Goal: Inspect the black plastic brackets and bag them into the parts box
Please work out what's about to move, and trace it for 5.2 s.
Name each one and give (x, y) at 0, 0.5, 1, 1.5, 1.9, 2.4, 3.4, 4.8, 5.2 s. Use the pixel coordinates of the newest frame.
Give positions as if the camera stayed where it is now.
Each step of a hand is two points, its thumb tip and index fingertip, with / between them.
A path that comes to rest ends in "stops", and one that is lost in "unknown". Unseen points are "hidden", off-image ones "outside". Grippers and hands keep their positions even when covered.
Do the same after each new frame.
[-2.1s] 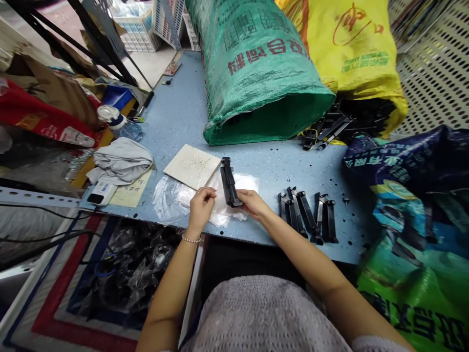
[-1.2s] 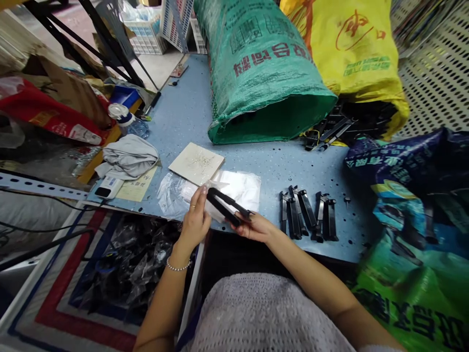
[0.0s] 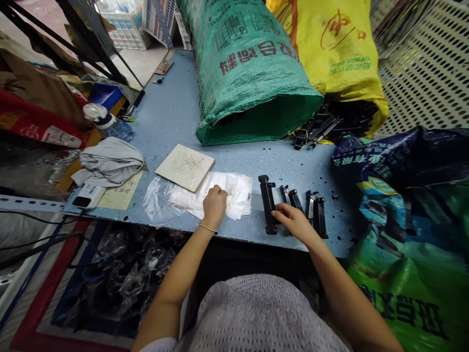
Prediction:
black plastic bracket: (268, 203) (228, 185) (216, 209) hidden hidden hidden hidden hidden hidden
black plastic bracket: (292, 201) (292, 201) (292, 201) (293, 210) (275, 200) (223, 183) (215, 203) hidden hidden
black plastic bracket: (316, 212) (316, 212) (316, 212) (316, 212) (316, 212) (316, 212) (316, 212) (319, 217) (265, 202)
clear plastic bag: (223, 195) (215, 202) (215, 206) hidden hidden hidden hidden hidden hidden
clear plastic bag: hidden hidden hidden hidden (223, 195) (214, 203) (214, 200) hidden hidden
left hand: (226, 194)/(226, 197) (207, 198)/(215, 192) (224, 240)/(233, 218) (176, 291)/(175, 292) (223, 198)/(223, 199) (208, 195)/(213, 192) (215, 222)/(223, 201) (190, 283)/(188, 280) (227, 196)/(227, 199)
right hand: (273, 212)/(273, 213) (231, 195)/(229, 196) (223, 220)/(224, 223) (298, 215)/(304, 210) (280, 207)/(278, 202) (227, 193)/(226, 192) (223, 209)/(222, 188) (321, 224)/(328, 222) (265, 207)/(259, 201)

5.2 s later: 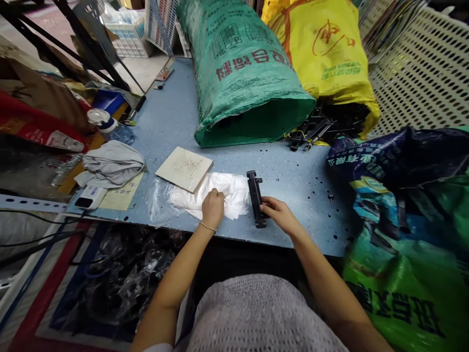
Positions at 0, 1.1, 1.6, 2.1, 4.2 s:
black plastic bracket: (256, 198) (172, 229) (155, 283) (150, 276) outside
clear plastic bag: (223, 196) (195, 213) (165, 273) (171, 269) (133, 282)
left hand: (224, 197)/(224, 200) (210, 242)/(212, 220) (169, 284)/(167, 279) (166, 264)/(165, 262) (133, 272)/(108, 269)
right hand: (261, 206)/(256, 201) (204, 224)/(211, 221) (173, 260)/(178, 258) (133, 242)/(128, 241) (126, 250)/(135, 258)

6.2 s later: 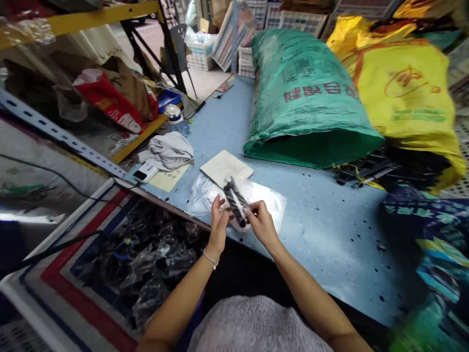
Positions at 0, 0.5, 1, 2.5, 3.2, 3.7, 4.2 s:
black plastic bracket: (236, 201) (156, 245) hidden hidden hidden hidden hidden
clear plastic bag: (236, 201) (153, 243) hidden hidden hidden hidden hidden
green woven sack: (306, 98) (306, 98) (306, 98) (306, 103) (294, 114) (305, 116) (305, 123)
black plastic bracket: hidden hidden hidden hidden (269, 197) (269, 197) (278, 214)
left hand: (231, 217)/(223, 201) (156, 241)/(155, 239) unknown
right hand: (247, 209)/(249, 209) (220, 243)/(215, 242) (227, 236)/(225, 239) (349, 104)/(353, 108) (304, 126)/(309, 116) (314, 169)/(312, 171) (299, 218)/(290, 214)

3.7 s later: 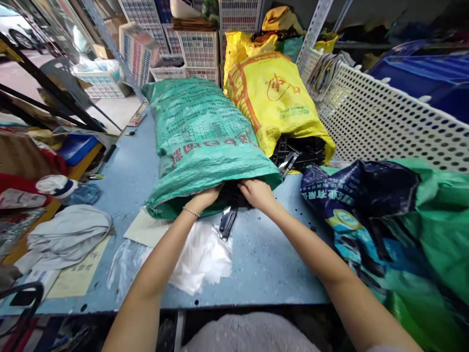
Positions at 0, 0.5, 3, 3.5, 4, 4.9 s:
black plastic bracket: (228, 221) (234, 235) (268, 335) stops
black plastic bracket: hidden hidden hidden (247, 273) (249, 296) (249, 296)
black plastic bracket: hidden hidden (248, 212) (250, 206) (240, 253) (222, 258)
left hand: (221, 185)/(221, 177) (230, 233)/(236, 229) unknown
right hand: (238, 187)/(239, 186) (241, 246)/(236, 240) (230, 253)/(236, 258) (247, 208)/(252, 198) (249, 237)/(250, 235) (242, 197)/(244, 196)

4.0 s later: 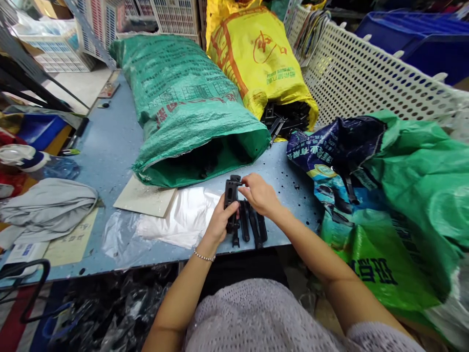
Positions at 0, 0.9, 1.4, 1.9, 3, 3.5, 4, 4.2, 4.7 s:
black plastic bracket: (232, 201) (216, 213) (227, 220) (243, 221) stops
black plastic bracket: hidden hidden hidden (207, 207) (212, 210) (226, 227) (220, 227) stops
black plastic bracket: hidden hidden hidden hidden hidden hidden (209, 212) (207, 213) (204, 226)
left hand: (238, 200)/(236, 195) (218, 206)/(211, 199) (211, 229)/(227, 211) (220, 205)/(199, 179) (210, 198)/(214, 199) (222, 218)/(211, 203) (213, 203)/(210, 190) (213, 207)/(205, 192) (209, 211)/(208, 206)
right hand: (240, 188)/(241, 191) (232, 159)/(234, 160) (231, 193)/(239, 206) (218, 221)/(223, 230) (220, 233)/(225, 234) (204, 161)/(213, 156) (219, 195)/(224, 201) (215, 189)/(220, 203) (239, 223)/(237, 219)

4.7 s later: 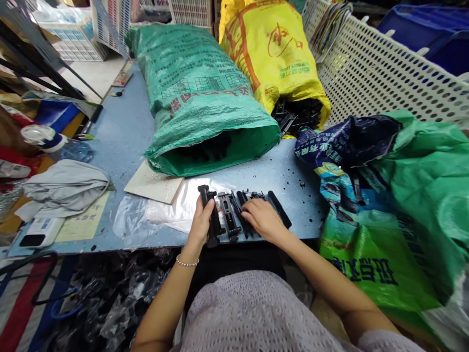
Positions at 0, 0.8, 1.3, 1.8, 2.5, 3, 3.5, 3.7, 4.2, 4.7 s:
black plastic bracket: (229, 215) (229, 215) (229, 215) (229, 215) (229, 215) (229, 215) (228, 215) (217, 213) (209, 178) (196, 214)
black plastic bracket: (210, 213) (242, 199) (201, 192) (204, 205) (185, 210) (162, 266) hidden hidden hidden hidden
clear plastic bag: hidden (200, 201) (190, 210) (184, 207) (166, 209) (156, 258) hidden hidden hidden hidden
left hand: (215, 198)/(213, 195) (204, 206)/(204, 206) (184, 208)/(188, 205) (172, 206)/(181, 195) (162, 235)/(168, 216) (161, 285)/(169, 265) unknown
right hand: (243, 212)/(242, 210) (248, 209)/(241, 205) (207, 197)/(199, 200) (210, 209)/(201, 215) (193, 215)/(189, 208) (183, 276)/(170, 260) (235, 198)/(224, 196) (235, 200)/(224, 195) (215, 191)/(210, 194) (214, 220)/(214, 228)

